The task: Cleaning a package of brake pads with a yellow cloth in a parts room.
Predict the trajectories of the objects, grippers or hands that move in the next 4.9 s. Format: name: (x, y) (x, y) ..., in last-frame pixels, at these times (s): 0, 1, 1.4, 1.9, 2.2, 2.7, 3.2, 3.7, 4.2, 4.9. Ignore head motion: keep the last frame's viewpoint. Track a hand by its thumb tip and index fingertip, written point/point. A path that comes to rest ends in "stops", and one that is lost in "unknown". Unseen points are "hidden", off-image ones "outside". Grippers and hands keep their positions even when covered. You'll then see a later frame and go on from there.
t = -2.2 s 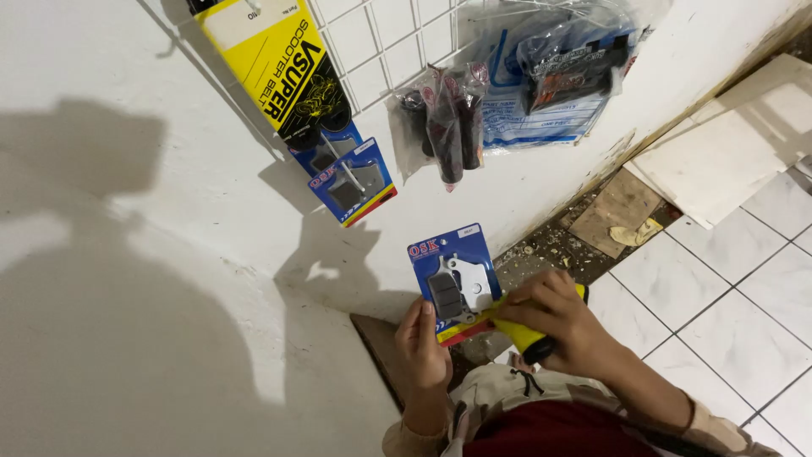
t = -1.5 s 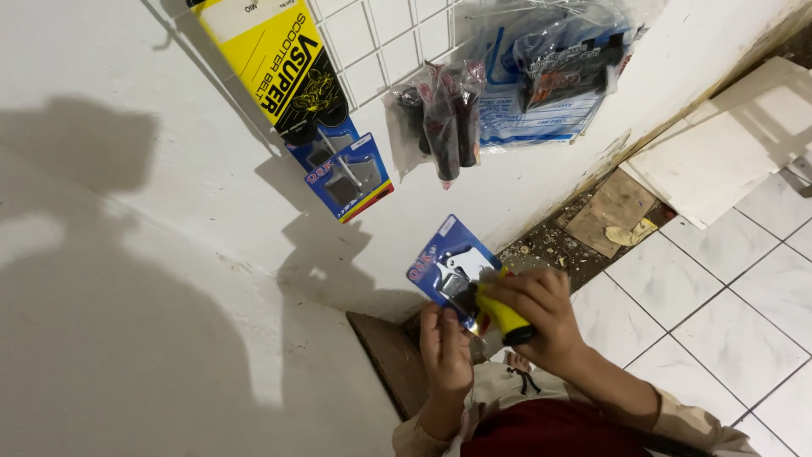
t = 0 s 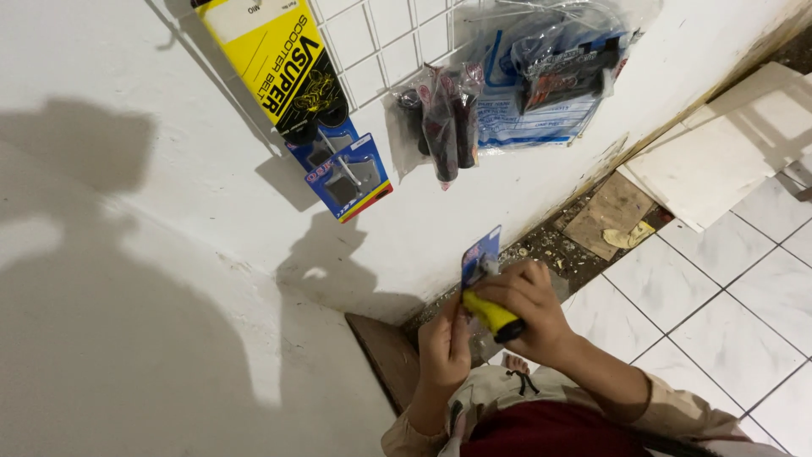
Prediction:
blue brake pad package: (481, 277) (475, 271) (475, 264) (475, 280) (444, 270) (463, 274) (476, 276) (488, 278) (475, 277) (479, 281)
yellow cloth with black edge: (492, 314) (487, 306) (487, 305) (516, 254) (506, 290) (503, 317) (502, 319) (502, 298) (496, 336) (494, 314)
left hand: (462, 313)/(466, 287) (479, 333)/(467, 283) (478, 333)/(463, 280) (465, 327)/(456, 292) (449, 322)/(429, 280) (463, 328)/(450, 286) (470, 330)/(466, 292) (476, 334)/(477, 298) (474, 325)/(470, 291) (470, 328)/(465, 289)
right hand: (480, 318)/(480, 292) (484, 316)/(474, 287) (486, 316)/(472, 283) (508, 258)/(505, 234) (498, 300)/(494, 271) (489, 326)/(489, 298) (482, 321)/(483, 303) (489, 306)/(489, 275) (491, 349)/(475, 326) (484, 320)/(477, 293)

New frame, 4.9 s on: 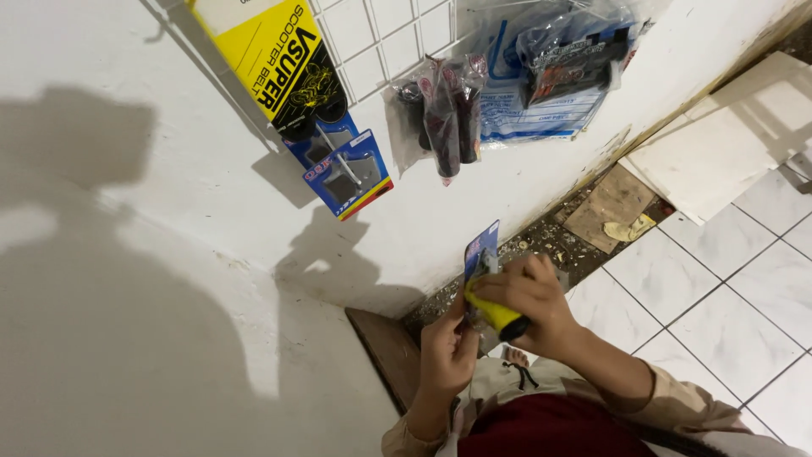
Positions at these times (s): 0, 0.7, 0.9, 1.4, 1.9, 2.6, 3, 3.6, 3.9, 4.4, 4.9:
blue brake pad package: (482, 277) (480, 277) (471, 275) (453, 269) (454, 265) (482, 262) (482, 271) (497, 270) (488, 273) stops
yellow cloth with black edge: (497, 311) (524, 271) (531, 273) (519, 293) (495, 329) (493, 305) (508, 274) (505, 282) (508, 289) (526, 263) (520, 298)
left hand: (472, 325)/(468, 285) (472, 329)/(460, 290) (464, 333)/(445, 296) (459, 327)/(443, 283) (460, 322)/(441, 280) (486, 327)/(481, 291) (486, 326)/(486, 294) (490, 323)/(495, 293) (489, 325)/(491, 292) (487, 332)/(481, 295) (484, 327)/(482, 293)
right hand: (487, 316)/(480, 290) (513, 281)/(511, 252) (518, 281)/(516, 254) (516, 298)/(509, 269) (486, 340)/(477, 310) (473, 310)/(477, 281) (488, 285)/(489, 258) (479, 292)/(485, 262) (486, 295)/(493, 271) (517, 271)/(519, 241) (502, 302)/(499, 279)

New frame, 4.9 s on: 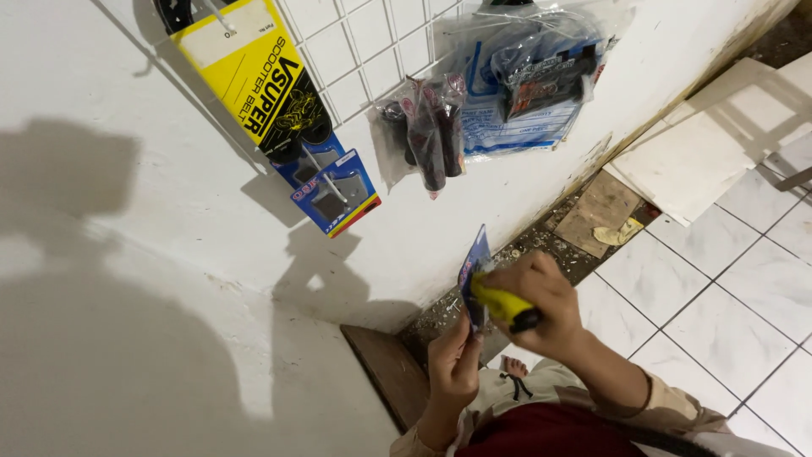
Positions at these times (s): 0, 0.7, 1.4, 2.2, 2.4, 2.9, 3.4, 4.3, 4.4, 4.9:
blue brake pad package: (477, 281) (475, 285) (482, 288) (476, 286) (473, 285) (475, 282) (472, 284) (460, 281) (463, 283) (473, 293)
yellow cloth with black edge: (505, 302) (517, 276) (522, 272) (504, 282) (507, 288) (500, 291) (494, 299) (482, 329) (481, 324) (483, 303)
left hand: (475, 334)/(470, 300) (472, 339)/(468, 310) (475, 336)/(479, 319) (473, 336)/(467, 312) (467, 332)/(464, 308) (472, 334)/(468, 301) (472, 339)/(465, 298) (462, 332)/(448, 288) (464, 333)/(456, 292) (471, 338)/(463, 296)
right hand: (488, 307)/(483, 285) (505, 283)/(505, 255) (512, 285)/(506, 256) (496, 295)/(489, 264) (499, 299)/(490, 268) (492, 298)/(483, 274) (488, 308)/(477, 282) (476, 342)/(461, 319) (470, 331)/(463, 313) (483, 319)/(463, 292)

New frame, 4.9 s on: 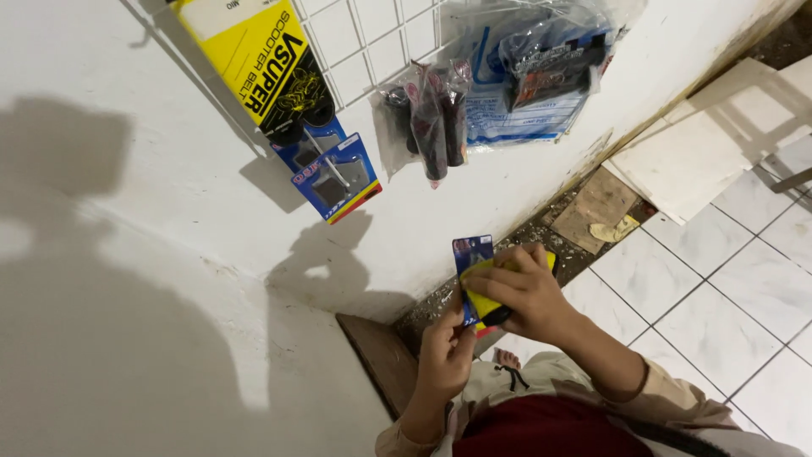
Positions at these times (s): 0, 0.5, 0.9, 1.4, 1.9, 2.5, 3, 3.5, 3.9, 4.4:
yellow cloth with black edge: (487, 293) (493, 291) (507, 282) (516, 286) (512, 297) (532, 279) (533, 277) (541, 292) (531, 288) (526, 287)
left hand: (473, 327)/(466, 286) (467, 333)/(471, 291) (470, 331)/(469, 290) (471, 327)/(462, 288) (472, 324)/(466, 286) (465, 330)/(455, 292) (458, 329)/(457, 301) (468, 332)/(456, 296) (464, 334)/(458, 306) (466, 335)/(452, 300)
right hand: (487, 309)/(468, 282) (485, 311)/(473, 282) (503, 297)/(490, 267) (496, 285)/(496, 262) (507, 309)/(502, 277) (519, 277)/(520, 257) (527, 285)/(520, 257) (531, 295)/(531, 273) (519, 292)/(521, 267) (513, 291)/(514, 270)

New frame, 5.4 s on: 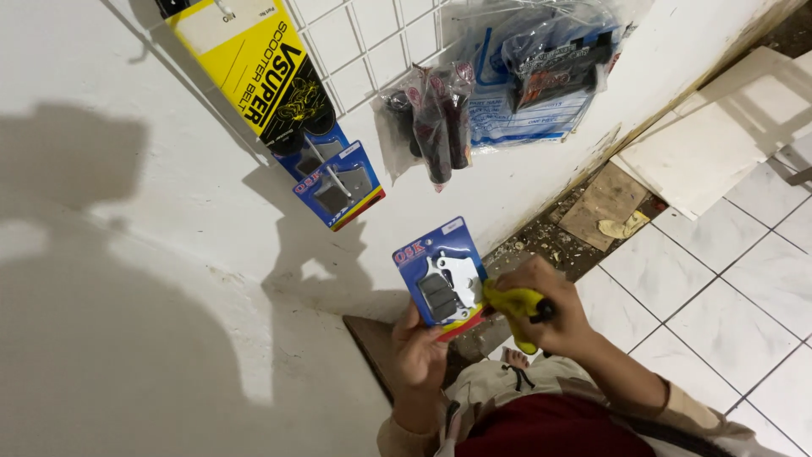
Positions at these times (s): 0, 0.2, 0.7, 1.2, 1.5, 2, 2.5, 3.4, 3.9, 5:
blue brake pad package: (444, 278) (466, 288) (473, 288) (476, 292) (449, 270) (446, 267) (442, 266) (454, 264) (464, 266) (480, 270)
yellow cloth with black edge: (516, 303) (525, 282) (531, 286) (533, 293) (514, 325) (513, 294) (510, 298) (491, 306) (492, 296) (496, 288)
left hand: (435, 332)/(423, 292) (436, 327)/(430, 295) (439, 319)/(435, 287) (438, 317)/(440, 286) (428, 309)/(419, 273) (449, 316)/(435, 277) (440, 314)/(428, 278) (448, 319)/(438, 290) (450, 316)/(448, 289) (465, 323)/(465, 294)
right hand: (508, 310)/(500, 290) (517, 286)/(509, 263) (527, 291)/(516, 266) (524, 295)/(518, 274) (498, 342)/(499, 308) (506, 294)/(502, 274) (503, 304)/(499, 280) (480, 316)/(476, 286) (477, 299)/(479, 281) (481, 303)/(480, 276)

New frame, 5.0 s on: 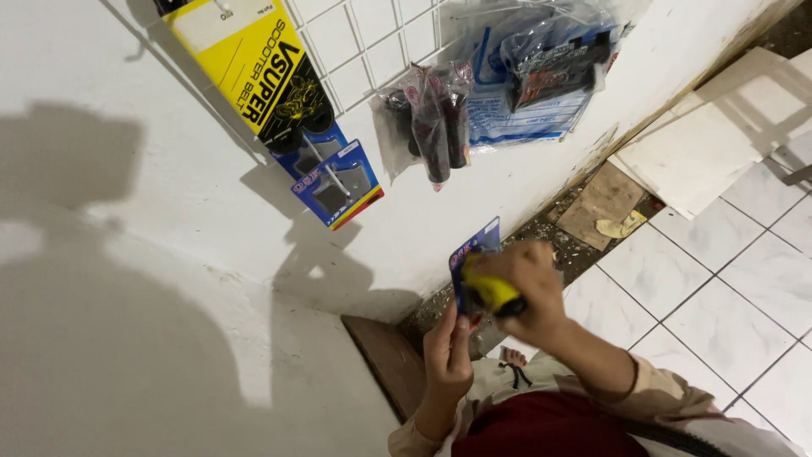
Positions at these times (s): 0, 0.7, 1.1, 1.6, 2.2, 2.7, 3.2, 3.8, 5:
blue brake pad package: (477, 269) (436, 271) (460, 276) (462, 265) (474, 269) (486, 275) (463, 266) (449, 266) (441, 290)
yellow cloth with black edge: (492, 287) (494, 285) (506, 278) (471, 305) (481, 303) (490, 299) (499, 326) (502, 311) (512, 312)
left hand: (462, 322)/(462, 293) (433, 319)/(424, 288) (455, 322)/(454, 296) (469, 330)/(455, 289) (477, 331)/(466, 297) (485, 329)/(477, 292) (469, 324)/(454, 284) (467, 328)/(445, 282) (432, 310)/(432, 292)
right hand: (478, 302)/(476, 275) (486, 291)/(486, 265) (496, 280)/(499, 259) (466, 320)/(456, 283) (467, 314)/(463, 285) (472, 317)/(472, 286) (500, 341)/(484, 310) (496, 316)/(487, 292) (491, 309)/(499, 296)

